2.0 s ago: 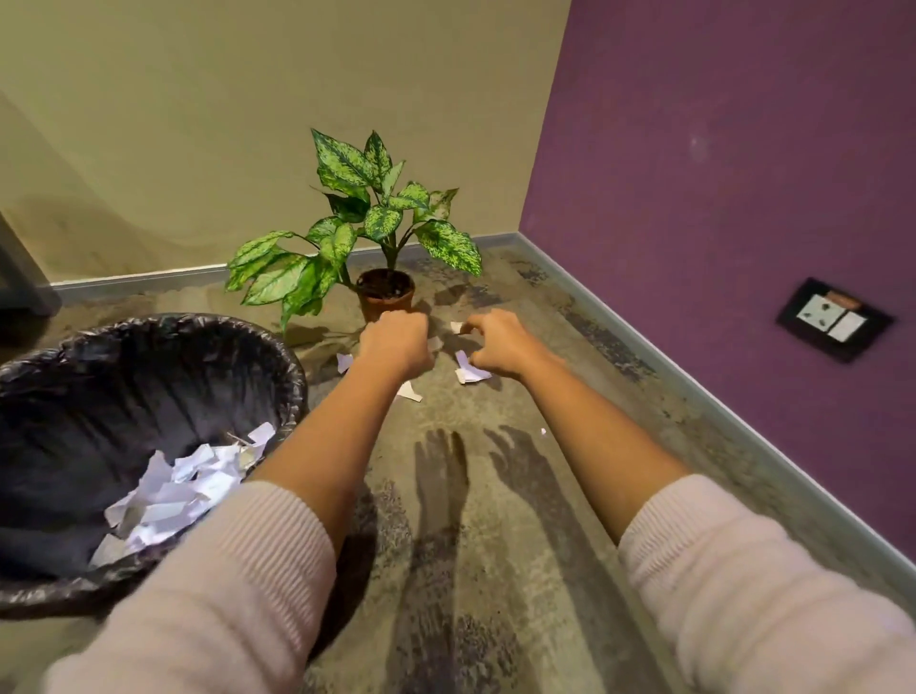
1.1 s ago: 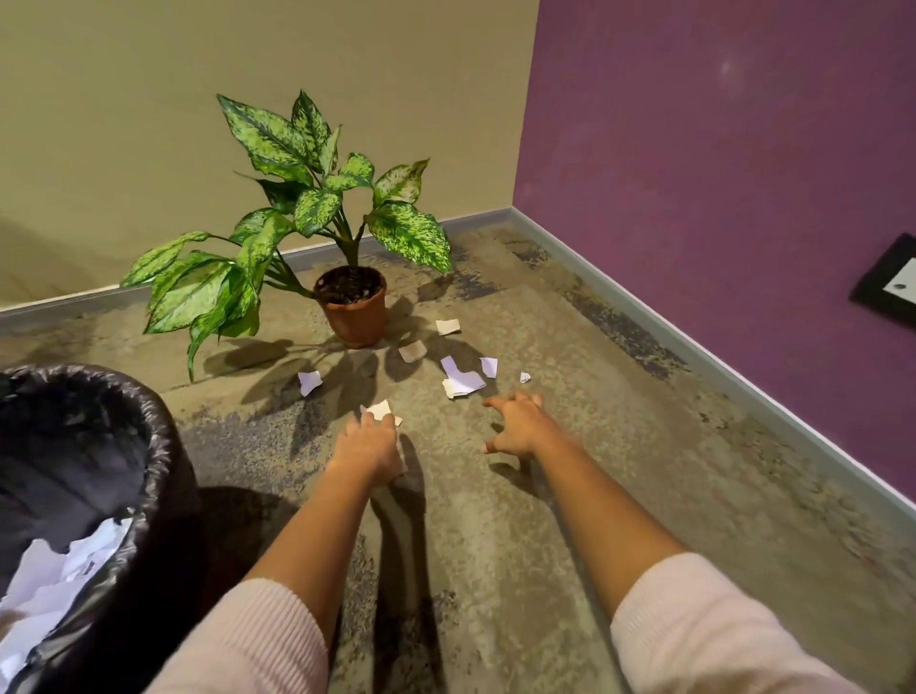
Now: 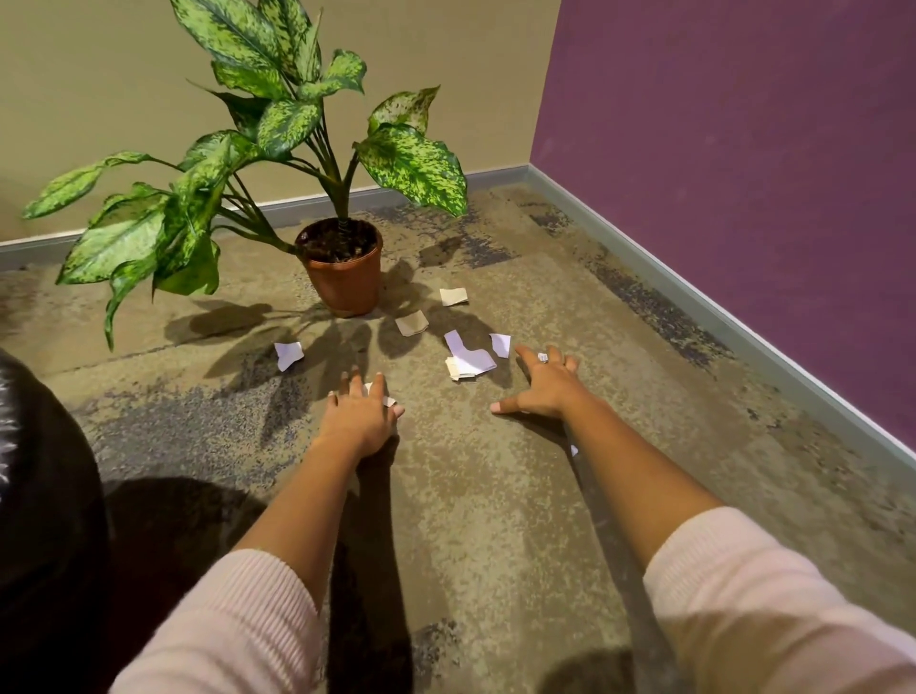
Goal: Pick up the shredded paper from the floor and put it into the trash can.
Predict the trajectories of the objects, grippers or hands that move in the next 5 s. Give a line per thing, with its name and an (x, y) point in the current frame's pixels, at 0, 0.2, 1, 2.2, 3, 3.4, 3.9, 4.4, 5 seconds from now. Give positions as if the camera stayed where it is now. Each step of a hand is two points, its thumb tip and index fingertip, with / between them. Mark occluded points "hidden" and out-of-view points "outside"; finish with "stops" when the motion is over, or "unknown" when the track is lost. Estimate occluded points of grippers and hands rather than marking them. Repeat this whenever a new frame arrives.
bunch of white paper scraps: (469, 359) (469, 359) (469, 359) (454, 393) (468, 396) (537, 434) (594, 452) (577, 458) (614, 468)
cream paper scrap: (384, 396) (390, 388) (428, 346) (377, 362) (362, 378) (457, 410) (532, 452) (552, 456) (500, 442)
left hand: (399, 400)/(376, 368) (399, 390)/(378, 356) (427, 354)/(430, 323) (358, 376)/(361, 355) (342, 376)/(343, 381) (453, 428)/(449, 395) (525, 475)/(528, 435) (534, 467)/(533, 451) (489, 452)/(485, 465)
right hand: (492, 409)/(519, 347) (473, 382)/(507, 328) (450, 332)/(438, 312) (458, 411)/(425, 380) (480, 393)/(461, 390) (545, 432)/(522, 423) (602, 452)/(573, 437) (588, 448)/(576, 441) (624, 463)/(600, 456)

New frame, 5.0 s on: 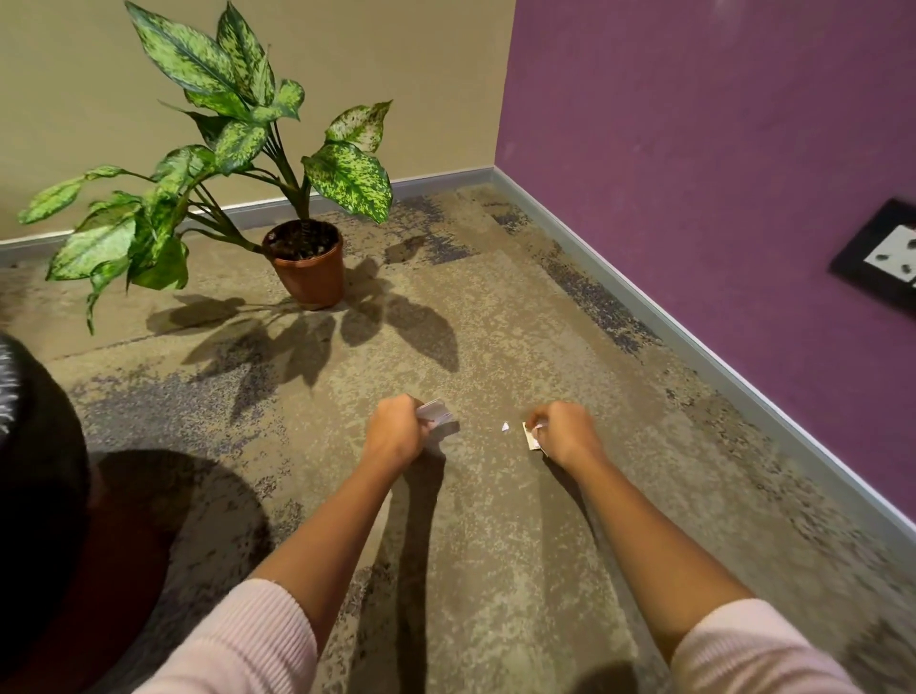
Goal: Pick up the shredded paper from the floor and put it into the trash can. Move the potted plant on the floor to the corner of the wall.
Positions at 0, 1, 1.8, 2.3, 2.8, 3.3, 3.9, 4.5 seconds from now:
bunch of white paper scraps: (532, 436) (508, 445) (450, 400) (187, 309) outside outside outside outside
cream paper scrap: (435, 415) (428, 429) (380, 382) (60, 328) outside outside hidden hidden
left hand: (427, 424)/(422, 435) (420, 438)/(412, 444) (369, 396)/(353, 388) (13, 333)/outside outside outside outside unknown
right hand: (545, 433)/(526, 428) (523, 432)/(508, 440) (448, 393)/(441, 401) (111, 290)/(102, 285) outside outside outside unknown

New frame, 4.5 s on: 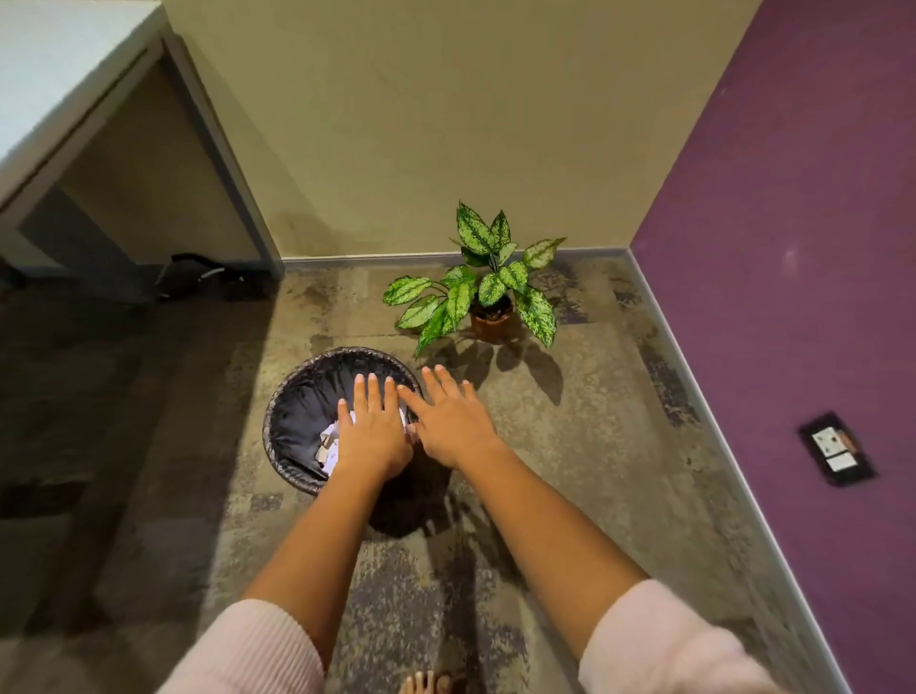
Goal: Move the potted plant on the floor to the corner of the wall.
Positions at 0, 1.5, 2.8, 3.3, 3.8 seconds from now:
left hand: (412, 423)/(385, 375) (577, 276)/(565, 256) (512, 311)/(518, 312) (500, 325)/(502, 328) (488, 322)/(483, 326)
right hand: (414, 418)/(405, 376) (583, 275)/(584, 259) (533, 285)/(528, 296) unknown

